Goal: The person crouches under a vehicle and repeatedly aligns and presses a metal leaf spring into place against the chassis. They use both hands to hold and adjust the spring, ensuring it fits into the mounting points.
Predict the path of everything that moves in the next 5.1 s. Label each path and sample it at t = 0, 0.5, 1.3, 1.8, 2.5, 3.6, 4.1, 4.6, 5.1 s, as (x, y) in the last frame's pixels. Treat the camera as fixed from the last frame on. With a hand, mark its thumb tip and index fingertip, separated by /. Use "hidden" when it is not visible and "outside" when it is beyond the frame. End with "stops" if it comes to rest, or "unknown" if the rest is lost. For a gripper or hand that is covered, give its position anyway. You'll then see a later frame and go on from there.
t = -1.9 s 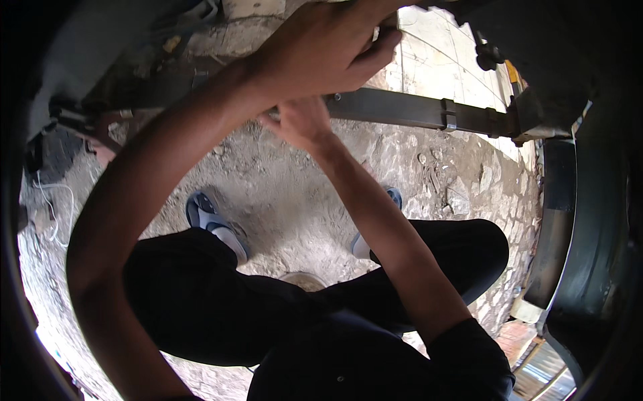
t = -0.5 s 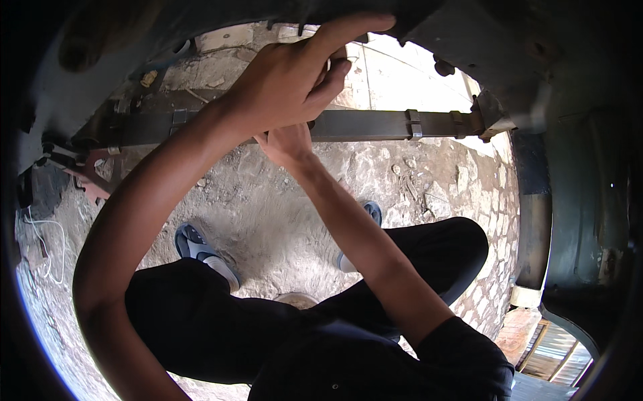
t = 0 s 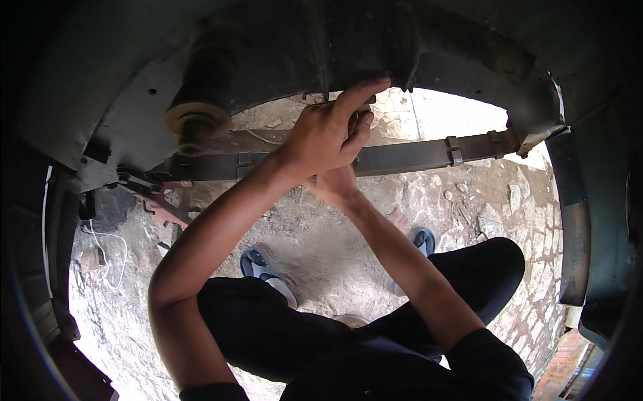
piece of brown sandpaper: hidden hidden hidden hidden hidden (352, 157) (323, 140) (274, 102) (254, 167)
left hand: (364, 120)/(371, 82) (362, 118)/(367, 78) (359, 109)/(365, 61) (365, 107)/(372, 56) (364, 110)/(374, 61) (319, 168)/(338, 137) (318, 183)/(333, 144) (266, 120)/(279, 97) (244, 189)/(252, 160)
right hand: (295, 177)/(305, 143) (295, 182)/(305, 144) (287, 186)/(295, 145) (292, 174)/(306, 137) (293, 186)/(303, 145) (323, 164)/(317, 144) (332, 144)/(325, 138) (327, 157)/(316, 138) (444, 143)/(441, 134)

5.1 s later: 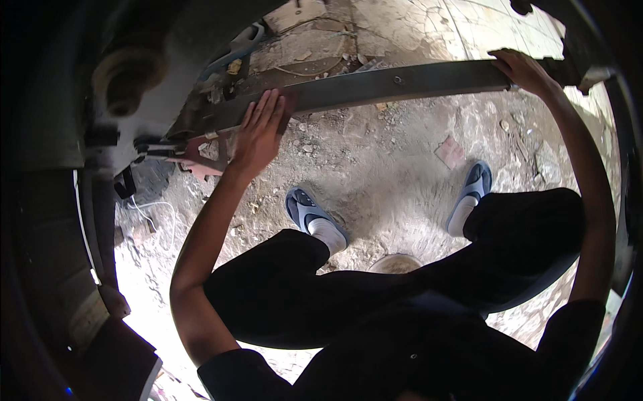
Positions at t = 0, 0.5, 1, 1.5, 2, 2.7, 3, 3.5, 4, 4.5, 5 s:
piece of brown sandpaper: (283, 101) (263, 78) (276, 94) (266, 98) (281, 94) (221, 105) (220, 99) (221, 102) (221, 105) (220, 104) (218, 101)
left hand: (276, 126)/(279, 94) (260, 84)/(254, 74) (273, 112)/(266, 83) (283, 129)/(268, 90) (293, 128)/(282, 95) (229, 133)/(228, 106) (234, 133)/(224, 107) unknown
right hand: (497, 63)/(492, 52) (446, 94)/(433, 54) (443, 94)/(427, 53) (442, 94)/(427, 53) (445, 95)/(430, 53) (448, 98)/(430, 54) (445, 94)/(432, 50) (406, 104)/(384, 58) (386, 108)/(364, 67) stops

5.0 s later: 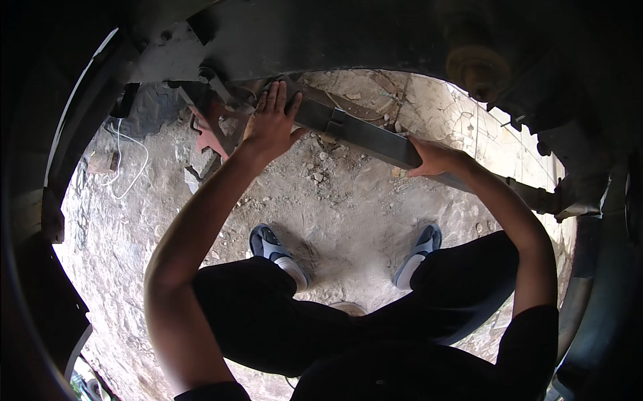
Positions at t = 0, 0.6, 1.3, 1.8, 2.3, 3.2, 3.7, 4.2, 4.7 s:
piece of brown sandpaper: (285, 88) (288, 90) (287, 89) (285, 95) (281, 99) (285, 87) (286, 101) stops
left hand: (303, 129)/(298, 93) (300, 133)/(301, 97) (298, 132)/(300, 96) (295, 138)/(298, 102) (291, 143)/(295, 106) (303, 130)/(300, 91) (300, 147)/(301, 104) stops

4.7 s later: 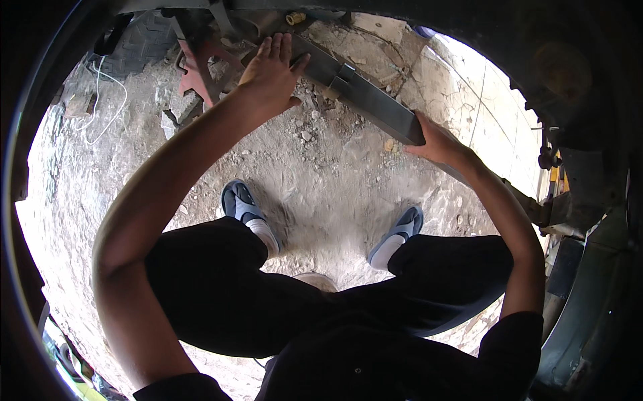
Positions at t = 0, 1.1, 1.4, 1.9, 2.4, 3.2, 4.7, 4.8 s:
piece of brown sandpaper: (292, 46) (294, 38) (294, 45) (297, 32) (293, 34) (288, 37) (283, 39) (290, 43)
left hand: (294, 96)/(306, 51) (298, 82)/(308, 38) (297, 94)/(306, 45) (288, 77)/(309, 34) (290, 64)/(311, 33) (284, 75)/(306, 38) (289, 83)/(298, 39) (286, 90)/(303, 43)
right hand: (407, 150)/(416, 110) (406, 148)/(415, 110) (406, 149)/(413, 113) (406, 149)/(415, 109) (406, 150)/(419, 109) (397, 99)/(405, 121) stops

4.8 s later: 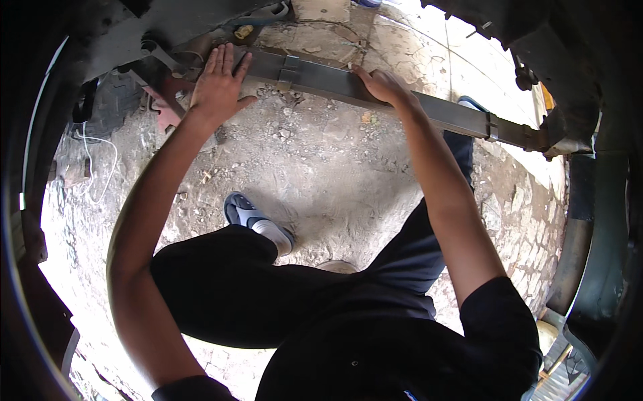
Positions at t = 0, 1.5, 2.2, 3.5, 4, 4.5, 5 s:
left hand: (246, 95)/(246, 51) (254, 95)/(244, 54) (269, 77)/(243, 43) (267, 71)/(242, 49) (266, 75)/(243, 47) (259, 72)/(237, 45) (258, 73)/(237, 46)

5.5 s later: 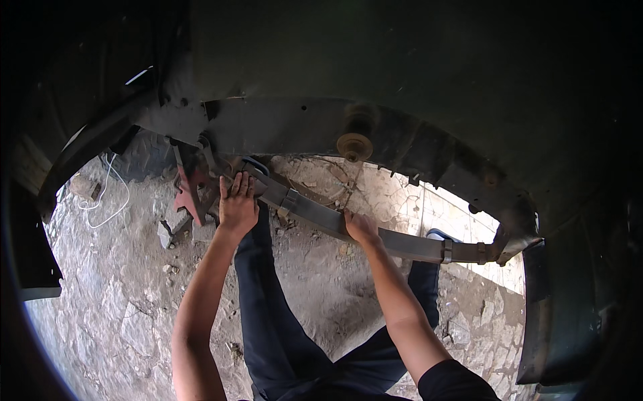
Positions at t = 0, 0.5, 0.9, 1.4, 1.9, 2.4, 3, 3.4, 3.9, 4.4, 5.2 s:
piece of brown sandpaper: (246, 180) (248, 184) (252, 178) (258, 176) (252, 179) (255, 181) (254, 176) (256, 179) (252, 175) (255, 177) (258, 178)
left hand: (254, 202)/(250, 178) (251, 201)/(248, 180) (266, 203)/(253, 176) (277, 200)/(259, 171) (270, 198)/(256, 175) (269, 194)/(258, 176) (270, 190)/(259, 173) (272, 194)/(260, 175) stops

